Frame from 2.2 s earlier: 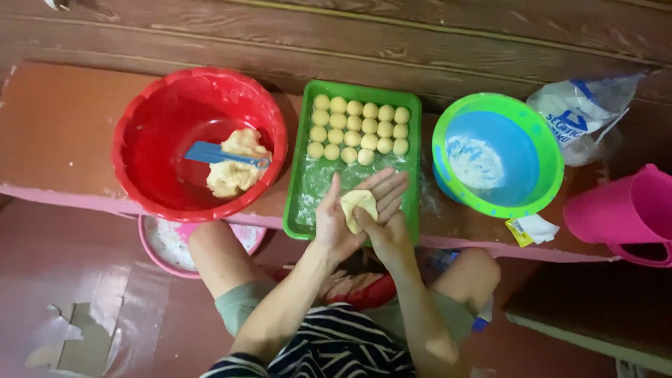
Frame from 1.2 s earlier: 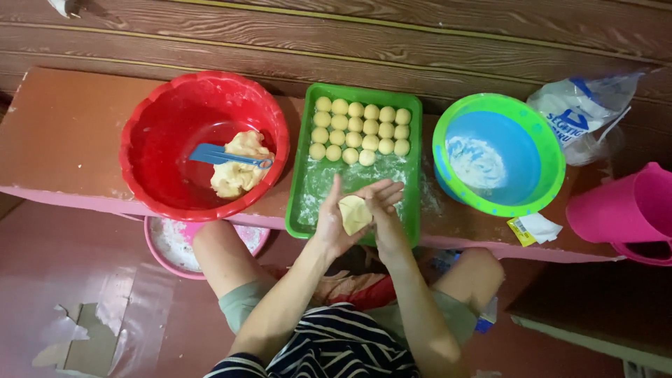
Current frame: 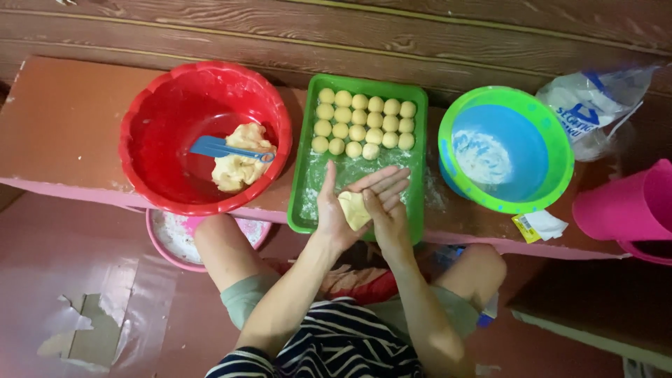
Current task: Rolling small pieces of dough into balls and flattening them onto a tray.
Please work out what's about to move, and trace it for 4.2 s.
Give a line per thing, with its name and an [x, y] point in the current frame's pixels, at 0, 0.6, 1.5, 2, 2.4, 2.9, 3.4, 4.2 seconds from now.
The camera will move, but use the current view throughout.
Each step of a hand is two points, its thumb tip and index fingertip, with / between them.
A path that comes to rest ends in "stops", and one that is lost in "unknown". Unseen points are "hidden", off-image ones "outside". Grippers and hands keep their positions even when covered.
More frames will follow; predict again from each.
left hand: [321, 159]/[395, 165] [313, 165]/[390, 167] [303, 181]/[374, 161] [307, 167]/[378, 156] [297, 165]/[372, 152] [301, 166]/[372, 155] [295, 167]/[372, 153] [302, 171]/[375, 157]
right hand: [371, 197]/[367, 196] [353, 201]/[359, 188] [347, 201]/[353, 207] [351, 195]/[350, 199] [343, 205]/[346, 191] [343, 215]/[351, 194] [347, 215]/[351, 196] [367, 204]/[357, 200]

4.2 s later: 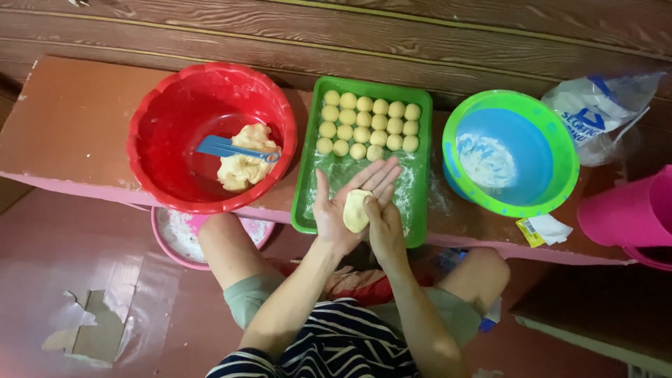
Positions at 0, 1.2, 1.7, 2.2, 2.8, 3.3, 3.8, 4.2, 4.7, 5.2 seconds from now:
left hand: [308, 172]/[380, 159] [305, 169]/[376, 160] [304, 167]/[376, 155] [305, 170]/[374, 157] [307, 171]/[376, 159] [312, 175]/[374, 162] [302, 174]/[364, 162] [306, 173]/[371, 165] [321, 173]/[381, 169] [326, 174]/[385, 171]
right hand: [372, 206]/[362, 202] [344, 217]/[352, 200] [350, 243]/[361, 183] [356, 212]/[358, 197] [348, 214]/[357, 193] [346, 214]/[354, 197] [356, 217]/[356, 192] [360, 224]/[355, 198] [358, 218]/[354, 201] [362, 213]/[353, 205]

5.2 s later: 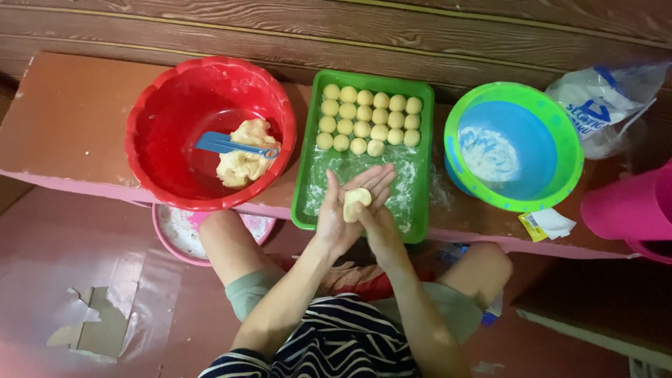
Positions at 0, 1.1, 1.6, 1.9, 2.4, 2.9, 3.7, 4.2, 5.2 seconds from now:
left hand: [324, 169]/[383, 165] [319, 168]/[380, 171] [325, 168]/[384, 168] [336, 170]/[395, 173] [323, 170]/[387, 170] [316, 162]/[376, 158] [304, 162]/[377, 150] [308, 160]/[377, 154] [327, 171]/[381, 168]
right hand: [361, 209]/[352, 200] [356, 209]/[355, 197] [357, 206]/[357, 197] [357, 201]/[362, 186] [365, 200]/[363, 183] [349, 203]/[360, 177] [348, 213]/[357, 187] [351, 196]/[348, 186] [353, 205]/[348, 201]

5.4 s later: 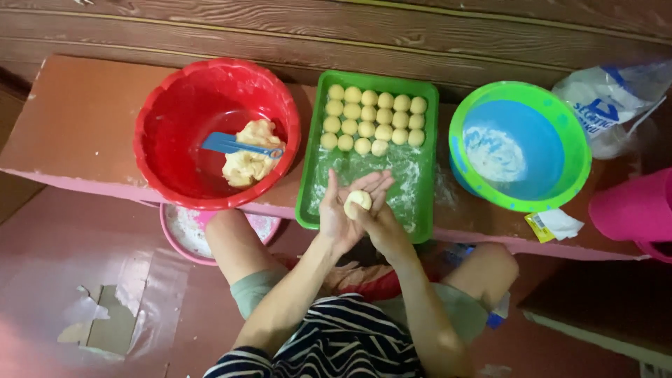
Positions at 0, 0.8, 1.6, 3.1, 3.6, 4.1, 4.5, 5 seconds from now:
left hand: [324, 171]/[377, 174] [332, 165]/[390, 172] [323, 168]/[387, 173] [314, 168]/[378, 166] [314, 171]/[377, 172] [315, 171]/[375, 169] [324, 173]/[381, 167] [318, 175]/[380, 165]

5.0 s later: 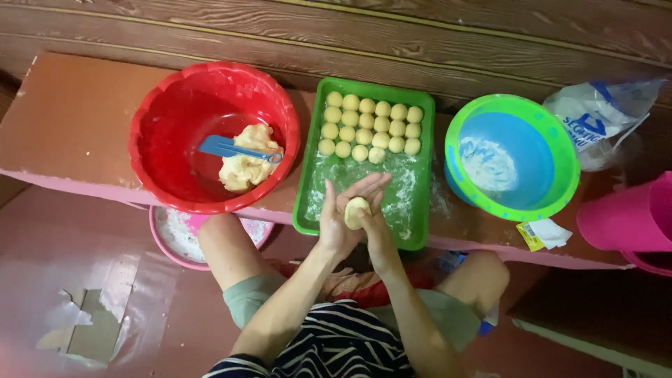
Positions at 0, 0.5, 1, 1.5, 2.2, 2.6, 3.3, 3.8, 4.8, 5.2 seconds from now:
small piece of yellow dough: [357, 212] [360, 213] [357, 213] [357, 206] [374, 227] [373, 232] [374, 235] [360, 235] [368, 233] [362, 229]
left hand: [321, 177]/[382, 169] [323, 176]/[383, 168] [311, 170]/[379, 162] [315, 170]/[376, 161] [342, 218]/[375, 159] [328, 196]/[372, 153] [341, 203]/[353, 164] [321, 193]/[334, 152] [347, 196]/[354, 148] [332, 189]/[343, 142]
right hand: [357, 209]/[357, 194] [358, 211]/[362, 191] [363, 214]/[373, 181] [360, 210]/[374, 178] [385, 204]/[410, 157] [397, 218]/[418, 164] [403, 212]/[413, 151] [378, 208]/[396, 154] [393, 190]/[396, 155] [374, 186]/[384, 152]

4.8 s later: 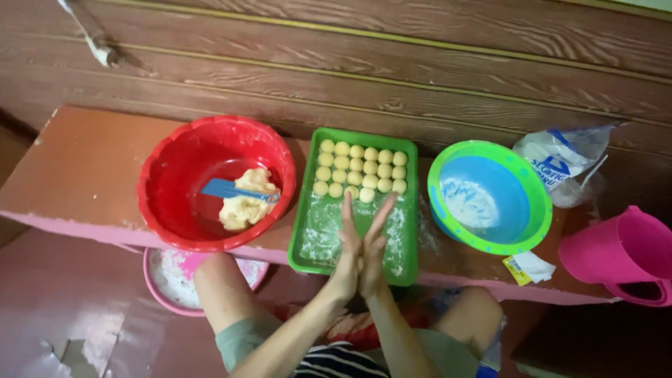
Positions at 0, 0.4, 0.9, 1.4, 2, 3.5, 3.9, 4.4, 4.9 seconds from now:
small piece of yellow dough: [360, 264] [355, 260] [355, 254] [353, 267] [355, 270] [354, 270] [347, 270] [360, 272] [348, 272]
left hand: [340, 228]/[346, 187] [327, 222]/[336, 183] [331, 220]/[339, 186] [331, 228]/[341, 191] [328, 218]/[336, 183] [333, 234]/[346, 194] [327, 227]/[341, 194] [338, 249]/[354, 210] [322, 236]/[341, 195]
right hand: [382, 225]/[383, 194] [365, 221]/[372, 191] [355, 220]/[371, 191] [357, 231]/[375, 200] [370, 246]/[386, 206] [370, 262]/[387, 213] [360, 278]/[378, 221] [384, 264]/[397, 210] [367, 278]/[382, 222]

